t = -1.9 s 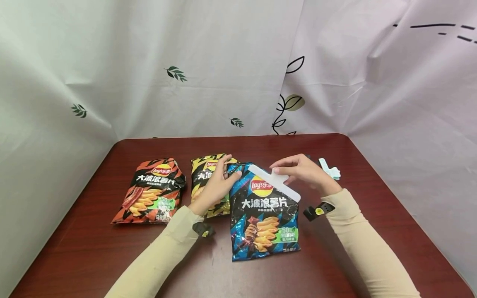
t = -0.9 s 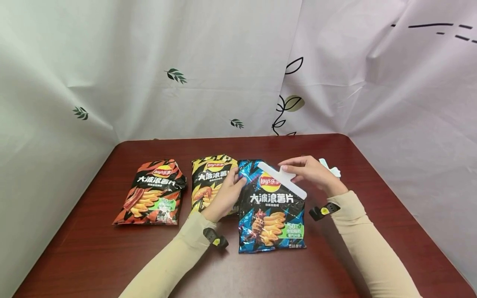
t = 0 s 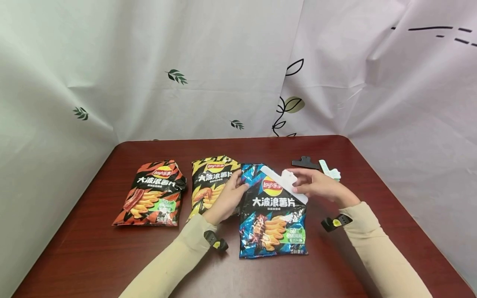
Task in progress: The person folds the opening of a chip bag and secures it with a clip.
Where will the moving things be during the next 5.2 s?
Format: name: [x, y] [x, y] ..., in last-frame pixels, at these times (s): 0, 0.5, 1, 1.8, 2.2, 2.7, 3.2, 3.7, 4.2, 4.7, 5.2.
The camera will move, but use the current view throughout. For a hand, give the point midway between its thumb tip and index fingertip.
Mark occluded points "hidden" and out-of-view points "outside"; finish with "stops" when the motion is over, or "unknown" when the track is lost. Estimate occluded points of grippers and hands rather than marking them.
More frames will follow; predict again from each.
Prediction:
blue chip bag: [273, 212] [278, 208] [283, 200] [282, 189] [280, 185] [284, 185] [287, 187] stops
white bag clip: [285, 182] [290, 179] [292, 170] [289, 161] [287, 158] [287, 159] [286, 160] [287, 164] [286, 166] stops
left hand: [243, 177] [246, 177] [248, 172] [247, 170] [248, 171] [251, 172] [255, 174] [257, 175] [258, 177] [254, 179] [244, 172]
right hand: [287, 182] [293, 177] [298, 169] [296, 162] [294, 158] [294, 159] [295, 163] [295, 167] [294, 169] [295, 168] [293, 160]

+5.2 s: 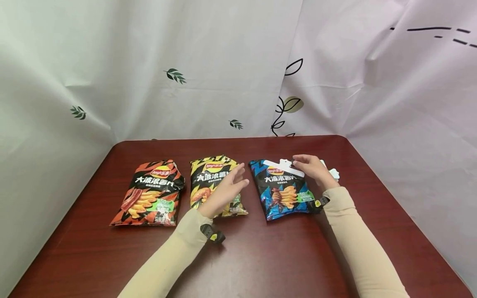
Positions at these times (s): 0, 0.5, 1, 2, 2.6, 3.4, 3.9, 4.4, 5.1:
left hand: [243, 172] [226, 162] [211, 156] stops
right hand: [292, 160] [282, 153] [264, 156] [244, 164] [237, 167] [233, 170] stops

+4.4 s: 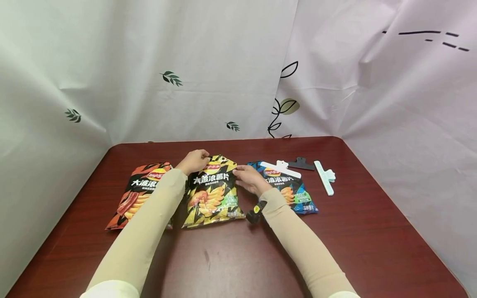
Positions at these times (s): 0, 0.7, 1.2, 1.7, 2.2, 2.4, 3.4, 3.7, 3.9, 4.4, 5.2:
yellow chip bag: [212, 190] [213, 192] [213, 195] [213, 198] [214, 201] [214, 203] [220, 211] [223, 213] [225, 214] [231, 218] [232, 221]
left hand: [205, 157] [206, 155] [207, 159] [212, 159] [213, 161] [214, 161] [219, 167] [222, 169] [224, 170] [228, 172] [229, 175]
right hand: [230, 169] [230, 169] [232, 170] [233, 170] [234, 172] [235, 173] [241, 179] [244, 180] [246, 181] [250, 183] [251, 186]

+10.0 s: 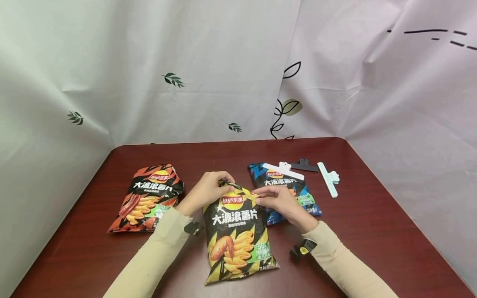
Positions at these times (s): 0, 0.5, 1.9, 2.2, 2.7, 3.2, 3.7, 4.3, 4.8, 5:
right hand: [250, 198] [258, 186] [298, 157] [301, 158] [303, 161] stops

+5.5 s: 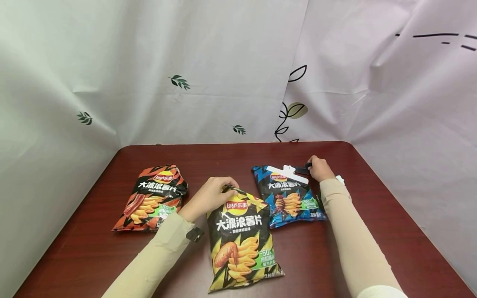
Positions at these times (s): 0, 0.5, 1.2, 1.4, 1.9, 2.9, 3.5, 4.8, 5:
black bag clip: [306, 169] [308, 169] [311, 168] [311, 167] [308, 166] [285, 169] [272, 176] [261, 191] [260, 192]
right hand: [309, 165] [311, 165] [313, 161] [312, 160] [308, 158] [284, 162] [272, 169] [258, 184] [257, 185]

